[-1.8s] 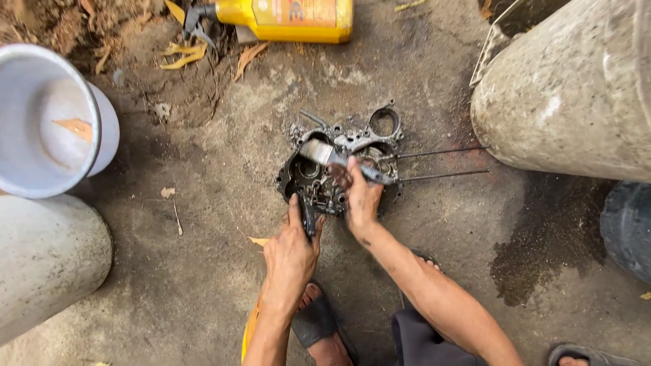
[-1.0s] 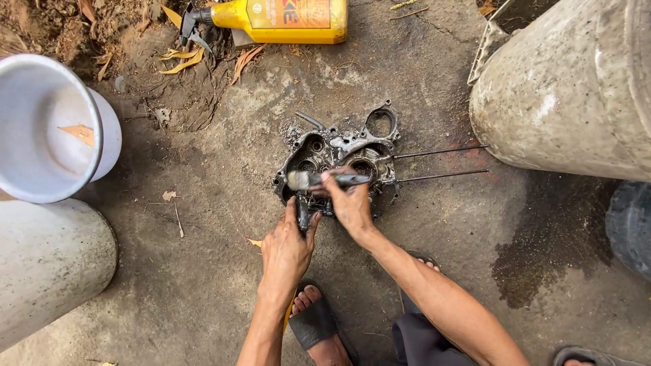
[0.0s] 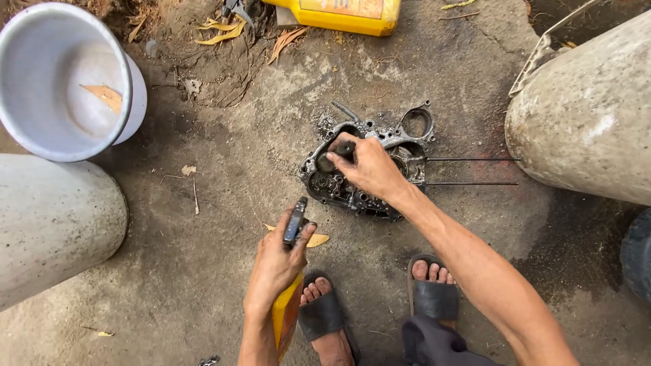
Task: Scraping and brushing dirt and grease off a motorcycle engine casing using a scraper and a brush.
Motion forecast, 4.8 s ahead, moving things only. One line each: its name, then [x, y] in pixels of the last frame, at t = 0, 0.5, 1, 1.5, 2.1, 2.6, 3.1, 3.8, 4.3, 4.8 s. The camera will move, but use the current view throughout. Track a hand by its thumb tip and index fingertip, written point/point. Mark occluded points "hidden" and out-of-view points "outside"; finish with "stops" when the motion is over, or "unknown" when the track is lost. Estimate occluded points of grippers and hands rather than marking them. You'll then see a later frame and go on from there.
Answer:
paintbrush with dark handle: [338, 154] [353, 151] [361, 166] [370, 172] [325, 180] [344, 202] [334, 203] [330, 189] [340, 162] [376, 215]
yellow spray bottle with black trigger: [288, 290] [286, 289] [280, 289] [276, 298] [250, 294] [233, 288] [185, 306] [185, 310] [217, 306] [258, 309]
left hand: [312, 230]/[297, 205] [310, 229]/[293, 199] [312, 229]/[298, 203] [307, 234]/[296, 207] [293, 231]/[287, 203] [271, 235]/[266, 200] [211, 263]/[200, 223] [212, 269]/[206, 226] [233, 271]/[228, 228] [294, 275]/[286, 227]
right hand: [331, 163]/[333, 165] [342, 161]/[342, 162] [358, 167]/[361, 167] [358, 169]/[363, 172] [330, 183]/[328, 180] [357, 198]/[344, 197] [328, 205]/[348, 209] [344, 186]/[340, 190] [339, 178]/[346, 183] [376, 228]/[371, 215]

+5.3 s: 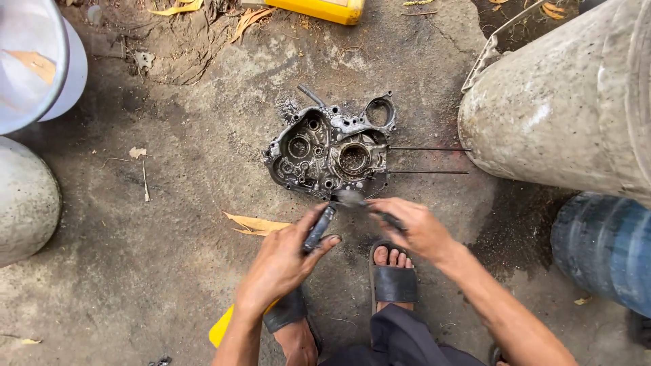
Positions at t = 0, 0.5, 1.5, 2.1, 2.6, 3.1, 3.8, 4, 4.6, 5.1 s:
paintbrush with dark handle: [370, 208] [385, 212] [407, 188] [356, 206] [353, 203] [403, 191] [350, 205] [353, 210] [312, 194] [318, 175]
yellow spray bottle with black trigger: [259, 293] [263, 298] [293, 273] [261, 295] [258, 301] [264, 297] [256, 295] [260, 293] [229, 304] [220, 307]
left hand: [336, 242]/[328, 203] [356, 242]/[342, 219] [385, 223]/[364, 203] [333, 234]/[320, 215] [337, 236]/[325, 216] [341, 229]/[328, 213] [329, 228]/[312, 209] [314, 227]/[299, 203] [272, 225]/[260, 200] [271, 229]/[263, 207]
right hand: [381, 219]/[372, 206] [391, 221]/[384, 210] [409, 206]/[408, 196] [361, 214]/[355, 209] [360, 211]/[355, 204] [402, 201]/[398, 192] [356, 215]/[351, 208] [356, 220]/[351, 213] [315, 201]/[307, 194] [317, 180]/[312, 175]

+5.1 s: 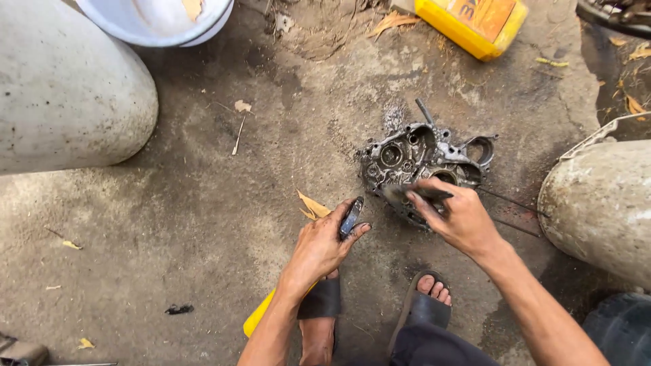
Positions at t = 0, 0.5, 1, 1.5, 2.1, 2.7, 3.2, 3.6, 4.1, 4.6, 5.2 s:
paintbrush with dark handle: [417, 191] [397, 159] [452, 122] [438, 131] [490, 160] [418, 169] [415, 173] [408, 167] [465, 210] [448, 203] [488, 234]
yellow spray bottle with black trigger: [290, 280] [280, 275] [282, 266] [305, 269] [330, 275] [311, 277] [279, 264] [299, 270] [337, 274] [368, 265] [395, 266]
left hand: [365, 225]/[354, 201] [349, 217]/[339, 196] [351, 212]/[339, 188] [366, 217]/[355, 187] [378, 226]/[366, 199] [384, 226]/[371, 200] [359, 220]/[351, 190] [369, 229]/[362, 199] [387, 235]/[375, 200] [435, 231]/[420, 206] [458, 190]/[446, 198]
right hand: [415, 195]/[409, 188] [396, 172]/[394, 166] [438, 135]/[439, 129] [437, 130]/[437, 122] [483, 158]/[477, 158] [422, 179]/[420, 165] [416, 179]/[415, 165] [418, 184]/[404, 161] [471, 218]/[461, 201] [445, 213]/[445, 201] [488, 256]/[486, 227]

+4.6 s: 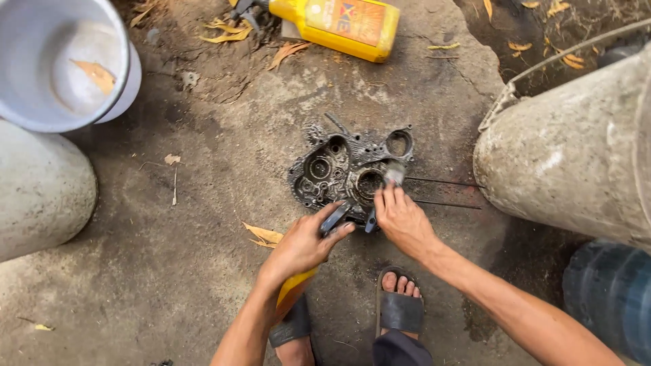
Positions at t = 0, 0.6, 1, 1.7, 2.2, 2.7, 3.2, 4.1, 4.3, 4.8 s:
paintbrush with dark handle: [384, 195] [423, 215] [405, 206] [388, 182] [379, 183] [381, 181] [383, 184] [394, 173] [393, 170] [397, 177]
yellow spray bottle with black trigger: [298, 277] [336, 270] [344, 265] [298, 281] [275, 271] [279, 270] [279, 272] [274, 271] [280, 268] [265, 259]
left hand: [351, 228]/[342, 207] [369, 183]/[371, 192] [373, 183]/[377, 193] [300, 194]/[312, 196] [272, 197]/[284, 186] [276, 193]/[283, 178] [279, 197]/[284, 179] [277, 194]/[289, 189] [283, 195]/[294, 189] [270, 188]/[284, 181]
right hand: [382, 206]/[381, 194] [428, 237]/[420, 209] [414, 221]/[402, 208] [389, 201]/[388, 192] [373, 198]/[376, 188] [374, 196]/[379, 186] [376, 198]/[381, 188] [398, 182]/[398, 170] [398, 186]/[395, 179] [397, 187]/[397, 173]

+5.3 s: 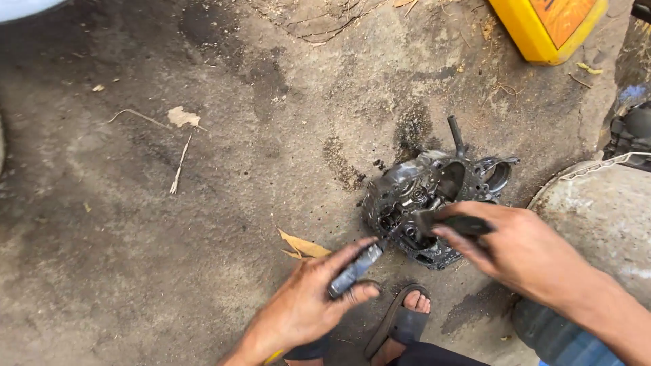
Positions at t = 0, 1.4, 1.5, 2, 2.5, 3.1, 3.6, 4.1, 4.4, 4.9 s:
paintbrush with dark handle: [453, 223] [412, 236] [419, 231] [432, 216] [539, 279] [504, 289] [465, 269] [451, 262] [452, 291] [457, 274]
yellow spray bottle with black trigger: [310, 315] [314, 314] [315, 319] [315, 354] outside outside outside outside [392, 365] outside
left hand: [379, 292]/[377, 240] [409, 293]/[405, 264] [409, 296]/[404, 266] [412, 321]/[402, 275] [433, 338]/[423, 291] [452, 346]/[442, 298] [454, 332]/[437, 287] [455, 314]/[427, 271] [462, 321]/[436, 279] [474, 323]/[448, 282]
right hand: [443, 242]/[439, 225] [423, 238]/[423, 237] [422, 237]/[422, 237] [432, 230]/[447, 231] [525, 293]/[529, 274] [498, 296]/[503, 288] [474, 287]/[463, 280] [450, 288]/[455, 272] [451, 301]/[454, 287] [463, 293]/[457, 278]

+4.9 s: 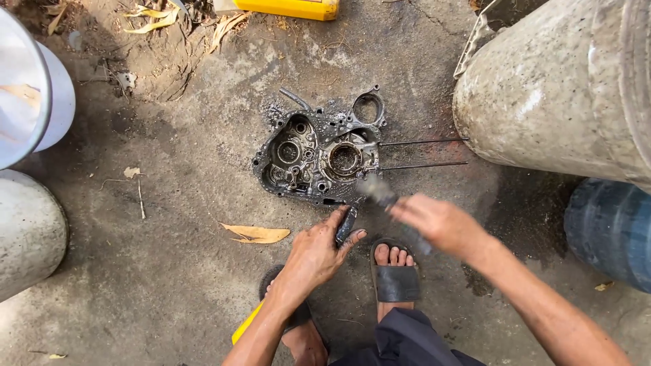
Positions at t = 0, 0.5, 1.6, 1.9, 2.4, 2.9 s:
paintbrush with dark handle: [394, 207] [393, 216] [396, 162] [398, 150] [373, 158] [360, 150]
yellow spray bottle with black trigger: [280, 293] [276, 294] [308, 271] [291, 275] [258, 281] [243, 282]
left hand: [361, 230]/[345, 208] [352, 234]/[339, 214] [370, 205]/[351, 189] [342, 208]/[329, 187] [329, 212]/[313, 184] [280, 219]/[262, 182]
right hand: [408, 223]/[397, 212] [409, 246]/[397, 218] [402, 170]/[396, 164] [398, 160]/[394, 154] [380, 169]/[368, 158] [361, 162]/[357, 155]

